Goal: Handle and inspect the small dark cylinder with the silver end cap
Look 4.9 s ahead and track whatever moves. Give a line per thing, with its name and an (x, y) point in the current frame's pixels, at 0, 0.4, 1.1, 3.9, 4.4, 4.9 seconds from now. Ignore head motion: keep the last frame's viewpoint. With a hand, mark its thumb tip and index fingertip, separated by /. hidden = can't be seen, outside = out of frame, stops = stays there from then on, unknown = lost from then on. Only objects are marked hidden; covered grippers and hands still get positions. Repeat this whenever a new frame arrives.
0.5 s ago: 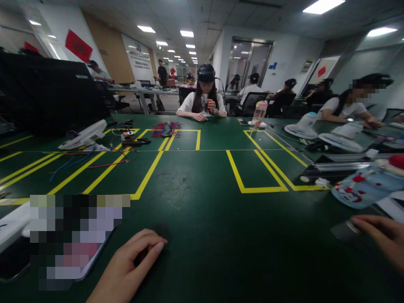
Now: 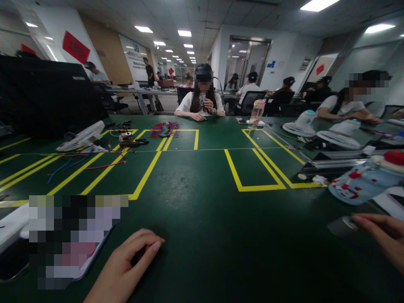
small dark cylinder with silver end cap: (342, 226) (342, 226) (216, 240) (356, 231) (231, 245) (220, 241)
tiny black ring-shaped part: hidden hidden (215, 239) hidden (232, 236) (218, 238)
left hand: (161, 245)/(165, 245) (160, 246)/(164, 247) (191, 241)/(196, 230) (171, 248)/(179, 241) (172, 248)/(178, 243) (214, 232)/(221, 238)

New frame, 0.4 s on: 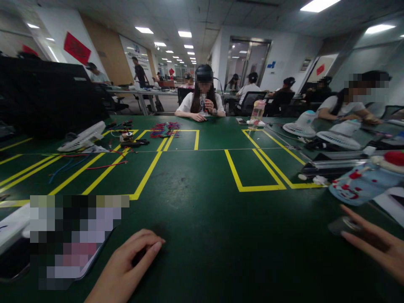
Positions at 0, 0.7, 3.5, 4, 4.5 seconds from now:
small dark cylinder with silver end cap: (342, 226) (217, 240) (356, 232) (231, 245) (220, 241)
tiny black ring-shaped part: hidden (216, 239) hidden (232, 236) (219, 238)
left hand: (161, 246)/(165, 247) (192, 241)/(197, 230) (172, 248)/(180, 241) (173, 248)/(178, 243) (214, 232)/(222, 238)

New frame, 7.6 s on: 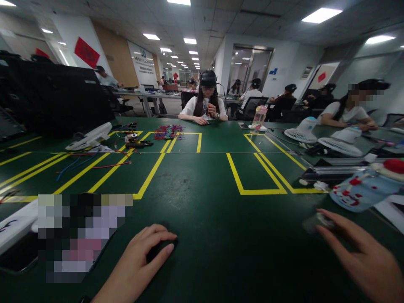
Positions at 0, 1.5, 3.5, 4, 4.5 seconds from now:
small dark cylinder with silver end cap: (317, 222) hidden (308, 229) (218, 241) (226, 242)
left hand: (172, 245)/(177, 237) (208, 243)/(216, 239) (184, 232)/(190, 236) (205, 239)/(213, 230) (212, 236)/(216, 239)

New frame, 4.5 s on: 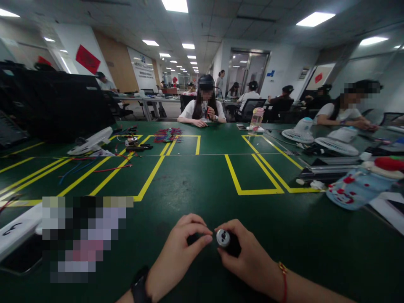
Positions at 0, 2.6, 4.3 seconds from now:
small dark cylinder with silver end cap: (222, 238) hidden (347, 226)
left hand: (210, 235)/(214, 237) (175, 232)/(182, 232) (166, 231)/(173, 217)

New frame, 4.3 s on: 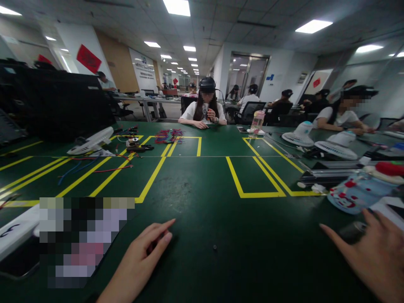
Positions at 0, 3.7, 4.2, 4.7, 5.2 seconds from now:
small dark cylinder with silver end cap: (352, 231) (352, 231) (289, 221) (220, 242) (223, 243)
left hand: (169, 234)/(175, 219) (171, 238)/(180, 236) (173, 239)/(181, 236) (215, 244)/(222, 236) (209, 247)/(216, 244)
right hand: (329, 225)/(359, 207) (355, 222)/(355, 217) (295, 232)/(292, 210) (219, 259)/(220, 222) (224, 257)/(220, 231)

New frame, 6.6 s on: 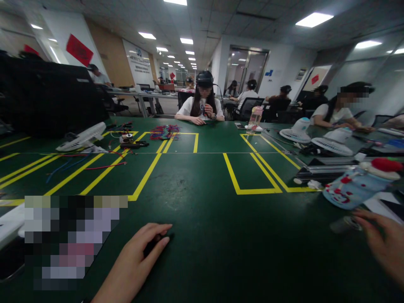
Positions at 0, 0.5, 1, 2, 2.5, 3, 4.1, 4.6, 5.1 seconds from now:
small dark cylinder with silver end cap: (344, 226) (344, 226) (344, 226) (213, 244) (226, 237) (334, 224) stops
left hand: (167, 239)/(172, 227) (166, 240)/(171, 227) (166, 240)/(172, 229) (210, 241)/(219, 240) (206, 244)/(213, 234) (167, 247)/(176, 237) (171, 251)/(178, 240) stops

